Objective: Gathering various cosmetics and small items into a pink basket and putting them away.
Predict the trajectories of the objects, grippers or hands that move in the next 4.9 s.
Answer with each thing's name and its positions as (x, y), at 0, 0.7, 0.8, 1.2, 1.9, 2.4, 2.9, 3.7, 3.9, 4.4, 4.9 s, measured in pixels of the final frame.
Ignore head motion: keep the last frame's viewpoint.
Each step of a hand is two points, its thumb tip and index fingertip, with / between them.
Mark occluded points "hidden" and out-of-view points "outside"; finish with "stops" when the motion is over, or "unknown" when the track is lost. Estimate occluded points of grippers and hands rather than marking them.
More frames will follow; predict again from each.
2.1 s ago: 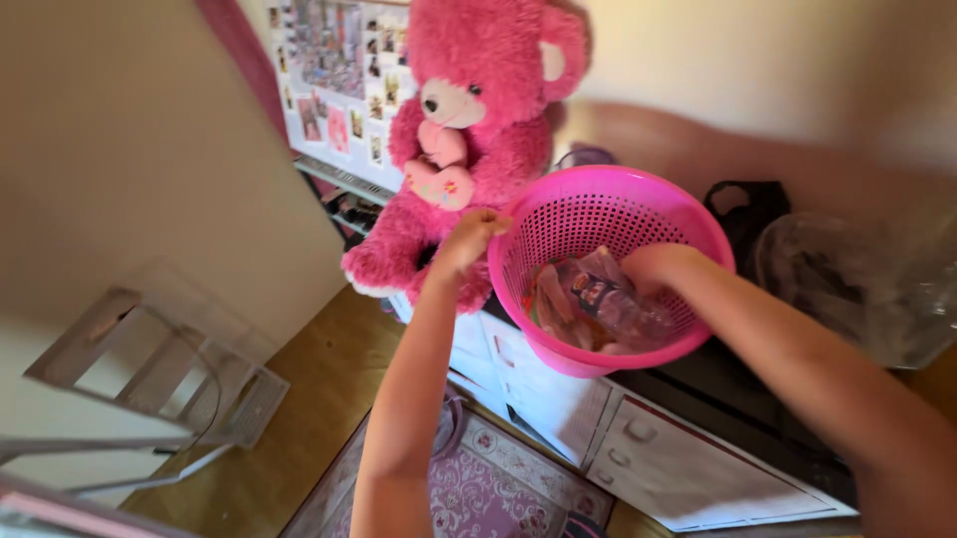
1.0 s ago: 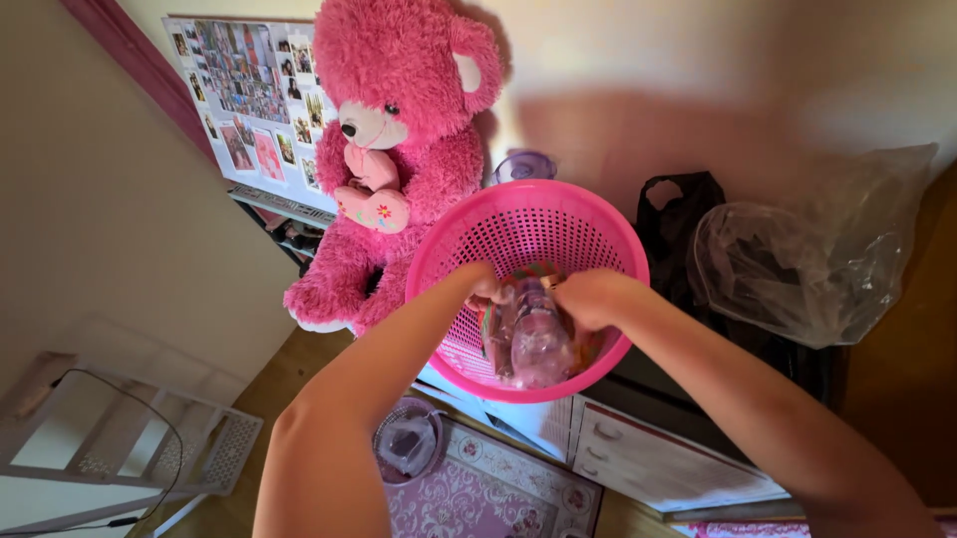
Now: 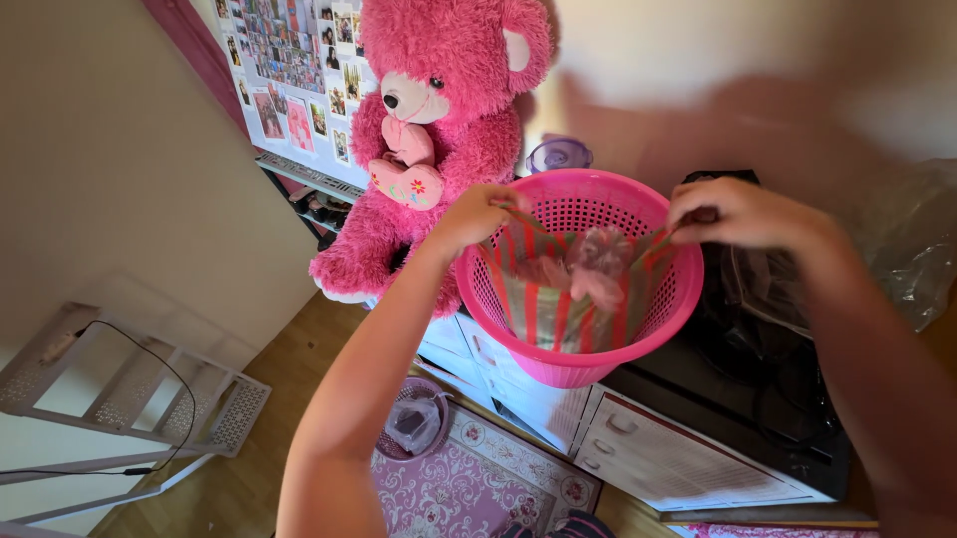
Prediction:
pink perforated plastic basket: (579, 272) (579, 272) (579, 272) (579, 272) (579, 272) (579, 272) (576, 268) (644, 304) (689, 356) outside outside
red and green striped plastic bag: (574, 294) (579, 288) (572, 281) (574, 279) (591, 284) (569, 293) (568, 290) (622, 316) (655, 353) outside outside
clear plastic bottle with dark label: (600, 259) (593, 278) (582, 296) (578, 296) (573, 296) (560, 285) (595, 265) (699, 322) (765, 396) outside outside
left hand: (502, 221)/(526, 197) (518, 241)/(525, 198) (521, 237)/(519, 192) (524, 237)/(522, 199) (534, 256)/(532, 201) (493, 253)/(484, 194) (500, 259)/(501, 220) (562, 279)/(564, 216) (586, 299)/(610, 240) (728, 479)/(787, 407) outside
right hand: (678, 248)/(675, 237) (652, 251)/(648, 229) (626, 294)/(575, 276) (582, 361)/(543, 335) (611, 360)/(576, 348) (632, 290)/(604, 260) (627, 265)/(650, 229) (747, 312)/(716, 274) (774, 367)/(774, 340) outside outside

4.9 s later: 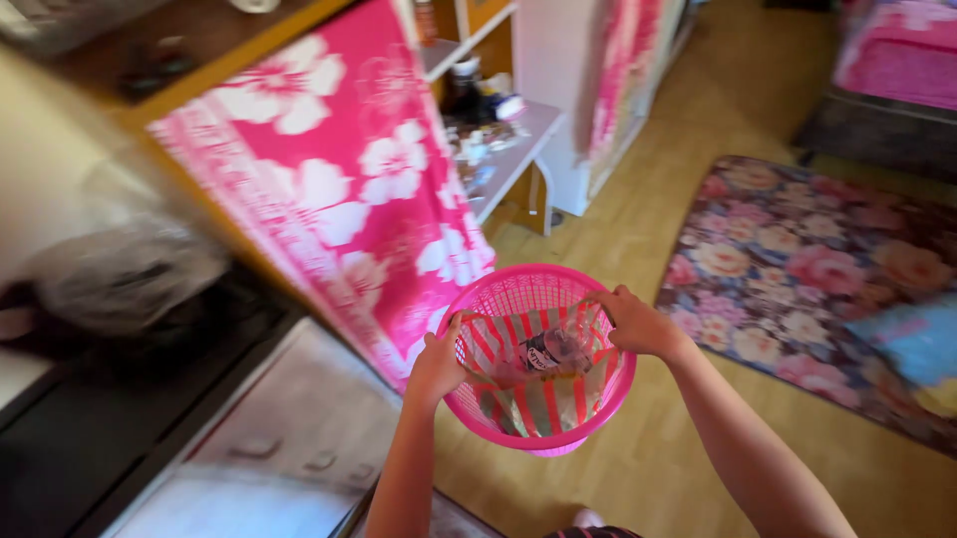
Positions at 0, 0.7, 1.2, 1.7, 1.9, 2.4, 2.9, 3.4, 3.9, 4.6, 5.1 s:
pink perforated plastic basket: (537, 357) (618, 312) (597, 236) (582, 186) (567, 162) (515, 164) (489, 158) (473, 178) (466, 182) (470, 182) (477, 187)
red and green striped plastic bag: (538, 369) (612, 328) (593, 258) (578, 209) (564, 191) (515, 196) (488, 192) (470, 215) (463, 218) (467, 218) (471, 222)
clear plastic bottle with dark label: (555, 350) (631, 313) (605, 237) (583, 191) (562, 171) (511, 172) (482, 169) (460, 193) (453, 199) (457, 199) (463, 201)
crumpled white paper slip: hidden hidden hidden hidden (514, 88) (514, 88) (502, 128) (493, 157) (487, 179) (484, 162) (446, 110)
left hand: (474, 374)/(457, 309) (537, 320)/(540, 274) (536, 260)/(523, 213) (521, 224)/(505, 197) (512, 215)/(478, 191) (469, 226)/(437, 205) (449, 242)/(417, 217) (434, 265)/(408, 259) (435, 270)/(407, 269) stops
right hand: (616, 332)/(587, 293) (698, 302)/(670, 264) (665, 230)/(634, 200) (628, 174)/(593, 157) (600, 151)/(567, 135) (533, 149)/(506, 143) (500, 142)/(474, 137) (470, 149)/(453, 145) (490, 194)/(490, 166) (490, 165)/(488, 160) (453, 122)/(451, 119)

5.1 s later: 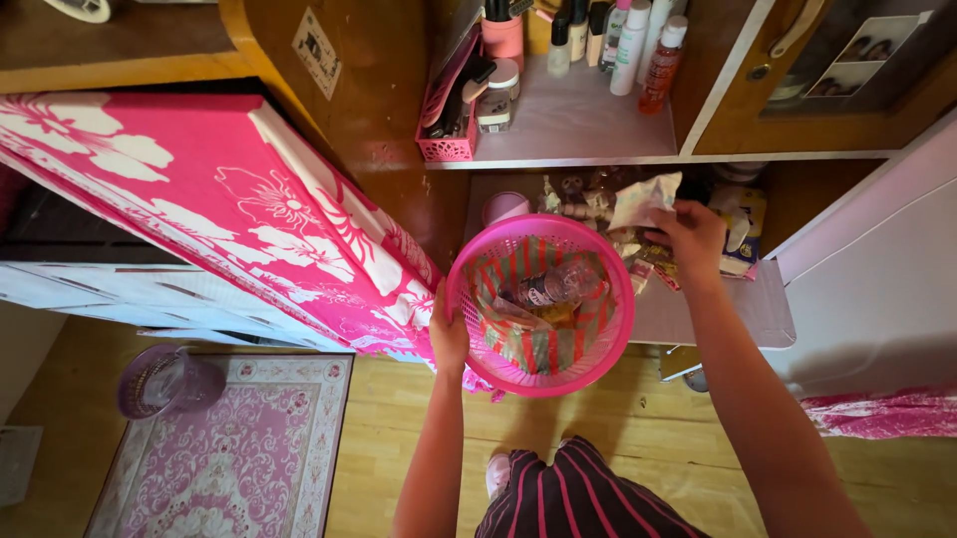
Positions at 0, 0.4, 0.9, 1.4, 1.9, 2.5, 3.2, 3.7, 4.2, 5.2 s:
pink perforated plastic basket: (540, 305) (536, 307) (531, 307) (539, 300) (557, 284) (563, 278) (564, 296) (564, 298) (577, 285) (577, 285)
red and green striped plastic bag: (540, 306) (540, 310) (535, 319) (543, 310) (551, 302) (557, 297) (560, 305) (558, 315) (558, 313) (584, 307)
clear plastic bottle with dark label: (561, 284) (553, 287) (556, 282) (560, 276) (578, 256) (581, 251) (585, 271) (578, 271) (596, 261) (596, 261)
crumpled white paper slip: (643, 202) (625, 196) (504, 288) (503, 293) (519, 277) (526, 271) (527, 285) (524, 289) (550, 285) (550, 285)
small pink and white container: (640, 276) (640, 276) (640, 276) (649, 272) (654, 270) (659, 279) (636, 210) (572, 339) (577, 337) hidden
left hand: (455, 308)/(443, 278) (455, 310)/(443, 278) (454, 314)/(439, 284) (458, 310)/(442, 280) (462, 306)/(447, 277) (469, 305)/(452, 274) (474, 311)/(461, 279) (475, 311)/(462, 277) (511, 297)/(517, 266) (543, 289)/(548, 282)
right hand: (657, 213)/(665, 207) (641, 212)/(651, 213) (527, 287)/(519, 268) (611, 225)/(614, 213) (635, 274)/(657, 256) (644, 286)/(663, 285) (642, 231)/(652, 207) (568, 304)/(559, 298) (596, 346)/(580, 331) (650, 314)/(637, 316)

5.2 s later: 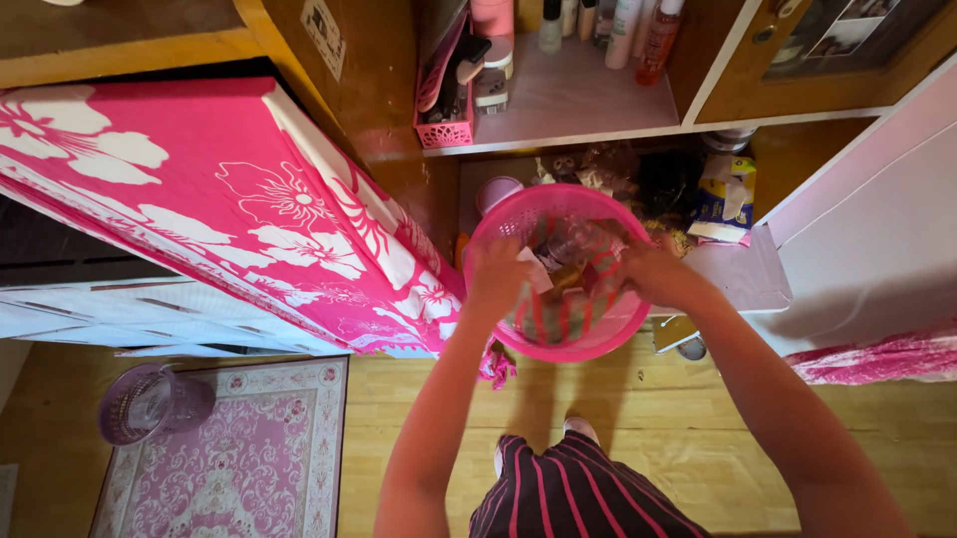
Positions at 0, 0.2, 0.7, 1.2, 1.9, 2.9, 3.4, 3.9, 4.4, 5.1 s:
pink perforated plastic basket: (561, 273) (561, 273) (578, 267) (618, 260) (582, 391) (544, 385) (539, 362) (552, 346) (556, 340) (552, 366)
red and green striped plastic bag: (565, 291) (566, 292) (576, 294) (609, 284) (569, 396) (548, 393) (541, 373) (552, 360) (559, 352) (554, 378)
clear plastic bottle with dark label: (579, 242) (579, 242) (589, 233) (610, 225) (565, 356) (525, 352) (526, 330) (538, 318) (536, 321) (531, 343)
crumpled white paper slip: (534, 271) (534, 271) (549, 276) (600, 276) (566, 401) (521, 398) (522, 374) (537, 363) (542, 359) (541, 383)
small pink and white container: hidden hidden hidden hidden (592, 386) (567, 391) (563, 371) (575, 353) (578, 345) (577, 369)
small crumpled tissue wad: hidden hidden hidden hidden (515, 249) (528, 254) (527, 237) (541, 243) (539, 299) (555, 363)
left hand: (523, 278)/(527, 271) (506, 310)/(506, 284) (534, 329)/(534, 331) (574, 342)/(573, 331) (551, 459)/(532, 451) (533, 451)/(528, 448) (529, 432)/(523, 419) (543, 415)/(539, 406) (554, 409)/(542, 397) (555, 435)/(551, 427)
right hand: (632, 292)/(619, 295) (635, 294)/(623, 291) (610, 267)/(602, 253) (617, 319)/(599, 312) (560, 224)/(549, 209) (533, 254)/(524, 252) (526, 245)/(521, 229) (543, 252)/(532, 235) (542, 301)/(527, 294) (541, 232)/(528, 217)

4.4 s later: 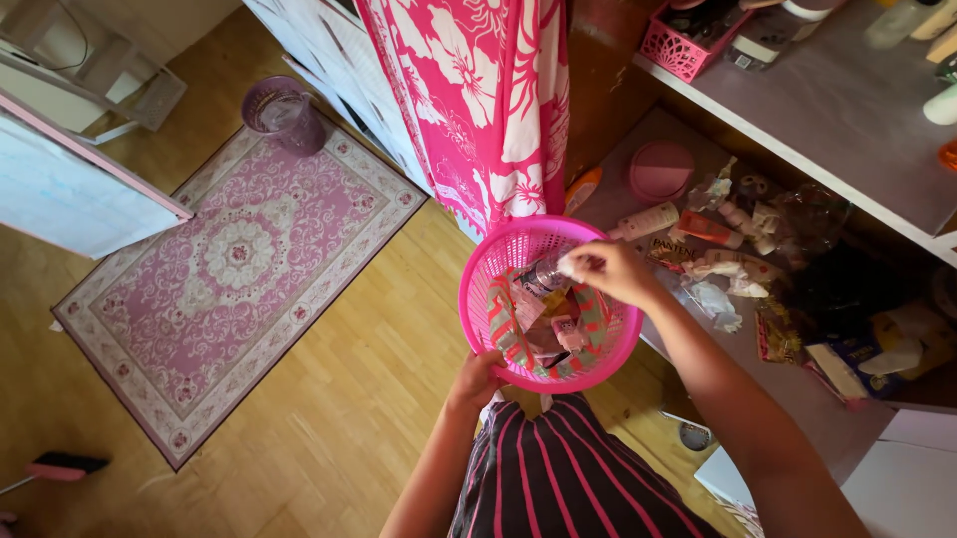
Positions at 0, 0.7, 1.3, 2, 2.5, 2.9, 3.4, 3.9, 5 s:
pink perforated plastic basket: (550, 305) (527, 324) (522, 332) (536, 309) (539, 300) (541, 303) (546, 306) (538, 310) (509, 332)
red and green striped plastic bag: (547, 323) (526, 337) (519, 344) (534, 324) (537, 315) (538, 320) (541, 325) (534, 327) (506, 344)
clear plastic bottle with dark label: (549, 275) (528, 293) (522, 301) (537, 276) (541, 266) (540, 271) (546, 271) (537, 272) (508, 299)
crumpled white paper slip: (525, 306) (506, 326) (499, 334) (513, 311) (515, 304) (517, 308) (524, 314) (503, 313) (476, 332)
small pink and white container: (567, 333) (550, 349) (542, 356) (559, 337) (565, 329) (566, 334) (568, 342) (565, 340) (535, 355)
small crumpled tissue wad: (570, 266) (536, 328) (530, 333) (546, 315) (552, 307) (552, 312) hidden hidden (519, 335)
white lotion bottle: (646, 223) (646, 223) (635, 216) (623, 208) (628, 221) (598, 217) hidden hidden hidden
left hand: (503, 355)/(503, 340) (487, 373)/(490, 366) (485, 382)/(487, 363) (495, 359)/(501, 341) (496, 351)/(499, 347) (498, 361)/(504, 344) (502, 364)/(500, 349) (497, 372)/(501, 354) (473, 384)/(476, 372)
right hand: (572, 272)/(567, 257) (630, 226)/(633, 204) (637, 249)/(639, 223) (619, 214)/(627, 198) (649, 223)/(611, 193) (596, 247)/(599, 201) (539, 326)/(562, 322) (524, 322)/(501, 305) (635, 266)/(631, 260)

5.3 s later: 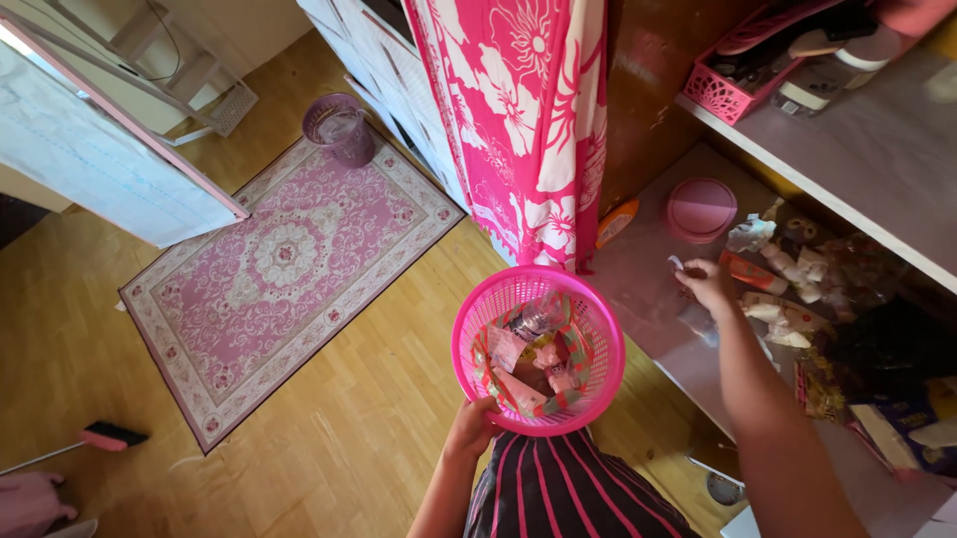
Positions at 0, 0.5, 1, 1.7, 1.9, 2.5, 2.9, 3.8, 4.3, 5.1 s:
pink perforated plastic basket: (538, 351) (555, 344) (563, 347) (571, 350) (563, 351) (542, 367) (537, 368) (573, 355) (585, 350) (547, 351)
red and green striped plastic bag: (534, 363) (548, 358) (557, 361) (563, 364) (554, 368) (536, 379) (531, 381) (563, 369) (573, 363) (538, 364)
clear plastic bottle with dark label: (538, 317) (555, 311) (565, 311) (566, 317) (563, 317) (544, 337) (539, 338) (575, 321) (578, 316) (545, 317)
crumpled white paper slip: (505, 347) (521, 342) (529, 344) (532, 346) (525, 350) (507, 364) (503, 368) (532, 351) (542, 342) (511, 349)
small pink and white container: (559, 378) (576, 376) (584, 380) (593, 386) (584, 386) (561, 400) (558, 400) (590, 391) (600, 386) (566, 381)
small crumpled tissue wad: (546, 356) (562, 352) (571, 355) (579, 358) (577, 364) (555, 378) (552, 378) (586, 370) (596, 361) (559, 359)
white earphone cable: (677, 265) (671, 248) (629, 277) (556, 387) (559, 395) (537, 394) (534, 393) (562, 401) (570, 389) (539, 373)
small clear plastic wrapper: hidden hidden hidden hidden hidden (630, 314) (638, 334) (666, 278) (583, 316) hidden
left hand: (497, 400)/(501, 385) (512, 396)/(517, 371) (519, 398)/(523, 372) (521, 406)/(526, 381) (516, 408)/(522, 383) (502, 415)/(504, 399) (499, 418)/(500, 398) (524, 406)/(526, 382) (531, 401)/(532, 386) (508, 400)/(506, 383)
right hand: (675, 271)/(678, 266) (685, 239)/(679, 237) (657, 256)/(648, 254) (578, 322)/(565, 313) (619, 276)/(611, 268) (630, 334)/(639, 292) (634, 342)/(635, 327) (669, 278)/(668, 272) (586, 328)/(586, 323) (613, 260)/(619, 246)

